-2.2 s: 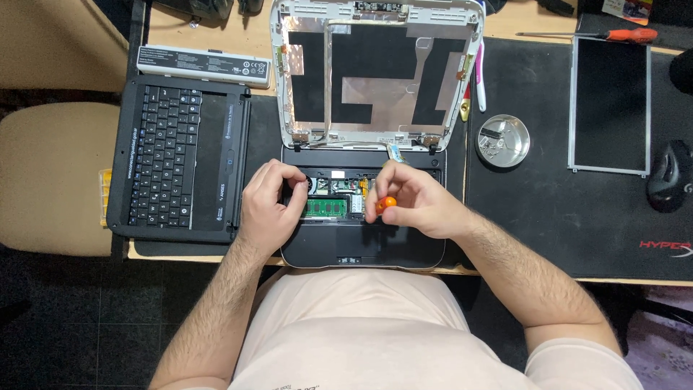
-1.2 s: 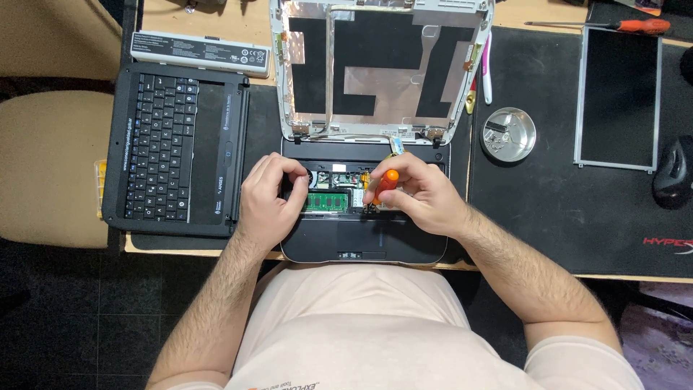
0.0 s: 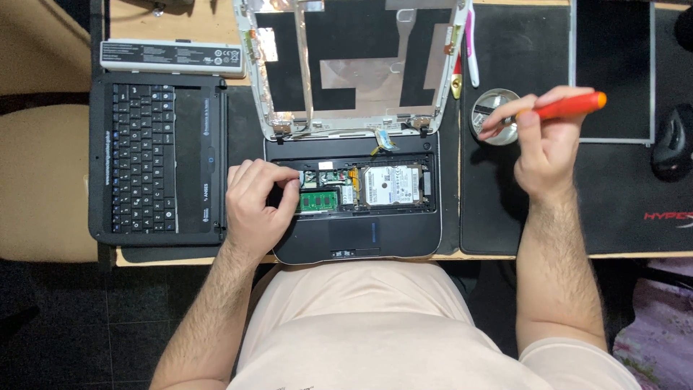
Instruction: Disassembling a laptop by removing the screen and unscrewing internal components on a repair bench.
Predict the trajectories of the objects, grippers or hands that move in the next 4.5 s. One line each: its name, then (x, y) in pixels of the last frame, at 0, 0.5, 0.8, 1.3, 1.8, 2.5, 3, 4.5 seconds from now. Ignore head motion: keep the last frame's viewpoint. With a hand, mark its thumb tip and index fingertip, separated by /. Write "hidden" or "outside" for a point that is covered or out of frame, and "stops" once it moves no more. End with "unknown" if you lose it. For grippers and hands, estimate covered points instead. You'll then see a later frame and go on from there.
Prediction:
red-orange screwdriver with orange cap: (552, 110) (438, 154) (396, 213) (376, 220) (377, 216) (384, 215) (388, 214) (366, 194)
left hand: (291, 176)/(295, 180) (344, 200)/(342, 195) (344, 202)/(344, 197) (346, 204)/(345, 198) (347, 204)/(345, 198) (346, 205)/(342, 199) (345, 204)/(343, 198) (348, 210)/(345, 208)
right hand: (531, 109)/(540, 107) (413, 167)/(415, 158) (369, 202)/(364, 194) (366, 190)/(365, 185) (361, 187)/(361, 180) (366, 189)/(362, 184) (361, 186)/(362, 184) (361, 202)/(357, 182)

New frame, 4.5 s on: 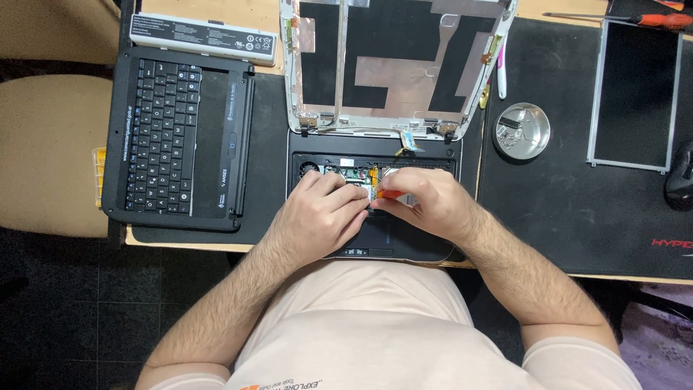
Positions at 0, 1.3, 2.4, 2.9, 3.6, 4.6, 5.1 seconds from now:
red-orange screwdriver with orange cap: (388, 195) (393, 196) (390, 185) (389, 181) (388, 191) (391, 187) (399, 176)
right hand: (380, 202)/(382, 182) (399, 191)/(378, 195) (385, 195)/(379, 178) (389, 185)/(375, 172) (395, 200)/(366, 179) (377, 198)/(368, 170) (385, 185)/(383, 156)

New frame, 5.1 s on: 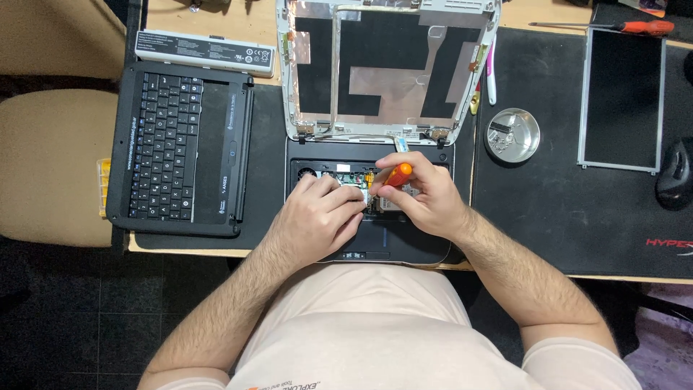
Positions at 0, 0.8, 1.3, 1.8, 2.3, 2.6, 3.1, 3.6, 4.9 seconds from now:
red-orange screwdriver with orange cap: (393, 180) (570, 124) (583, 121) (573, 127) (563, 139) (522, 152) (522, 151) (518, 152) (410, 151)
small white-labelled wireless card: (364, 198) (363, 196) (362, 195) (363, 196) (290, 177) (243, 165) (239, 162) stops
left hand: (363, 212)/(358, 209) (369, 209)/(362, 189) (368, 210)/(362, 190) (370, 209)/(363, 190) (347, 210)/(340, 188) (250, 176)/(242, 154) (244, 173)/(237, 150) (260, 182)/(238, 151) (289, 194)/(283, 151)
right hand: (380, 189)/(377, 161) (536, 119)/(539, 120) (562, 113)/(563, 117) (554, 117)/(542, 127) (541, 130)/(535, 135) (499, 147)/(494, 152) (497, 146)/(490, 157) (494, 147)/(488, 156) (388, 165)/(413, 114)

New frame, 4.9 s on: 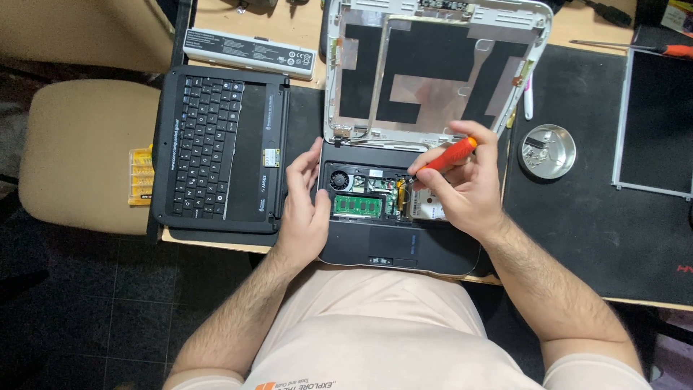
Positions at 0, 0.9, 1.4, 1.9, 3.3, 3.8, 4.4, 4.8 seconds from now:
red-orange screwdriver with orange cap: (444, 160) (446, 171) (448, 177) (428, 192) (401, 216) (400, 211) stops
left hand: (319, 195)/(318, 152) (324, 194)/(322, 163) (321, 174)/(315, 163) (317, 211)/(322, 175) (314, 207)/(335, 184) stops
right hand: (420, 172)/(450, 124) (433, 169)/(449, 155) (441, 180)/(459, 167) (424, 192)/(438, 173) (397, 233)/(397, 204) (410, 202)/(384, 211) (408, 206)/(389, 196) (410, 198)/(380, 192)

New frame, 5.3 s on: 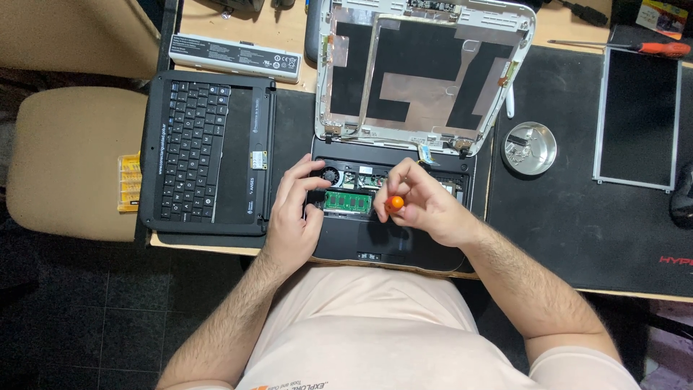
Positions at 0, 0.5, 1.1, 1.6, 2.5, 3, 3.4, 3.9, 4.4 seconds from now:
red-orange screwdriver with orange cap: (394, 204) (392, 205) (386, 196) (409, 185) (566, 157) (492, 218) (485, 225) stops
right hand: (402, 207)/(383, 192) (387, 209)/(381, 200) (396, 195)/(369, 179) (412, 185)/(404, 168) (551, 153)/(541, 152) (468, 220)/(507, 201) (462, 223)/(489, 212) (485, 233)/(474, 228) (490, 224)/(485, 219)

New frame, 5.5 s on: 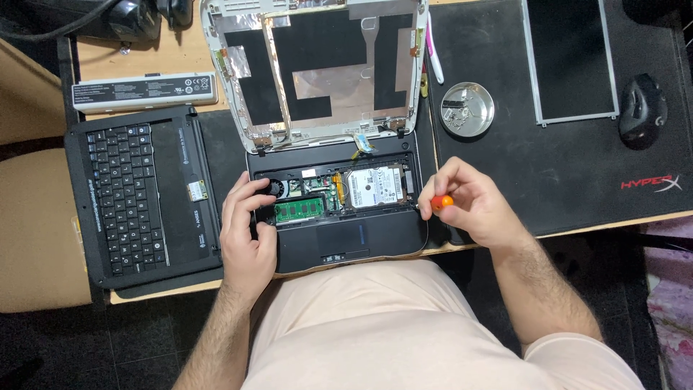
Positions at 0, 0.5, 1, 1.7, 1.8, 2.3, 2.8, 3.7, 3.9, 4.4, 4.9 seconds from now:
red-orange screwdriver with orange cap: (440, 203) (437, 198) (439, 209) (444, 192) (450, 189) (533, 96) (419, 163) (272, 215) (268, 217) (255, 221) (253, 227)
left hand: (258, 223)/(275, 202) (258, 223)/(274, 202) (258, 222)/(274, 201) (258, 223)/(274, 200) (259, 223)/(274, 200) (255, 225)/(271, 200) (250, 228)/(261, 200) stops
right hand: (437, 211)/(434, 194) (444, 195)/(428, 200) (428, 227)/(439, 205) (434, 196)/(427, 172) (441, 192)/(434, 171) (501, 96)/(524, 94) (394, 164)/(395, 163) (278, 221)/(252, 211) (264, 232)/(236, 234) (257, 221)/(236, 214) (253, 221)/(242, 232)

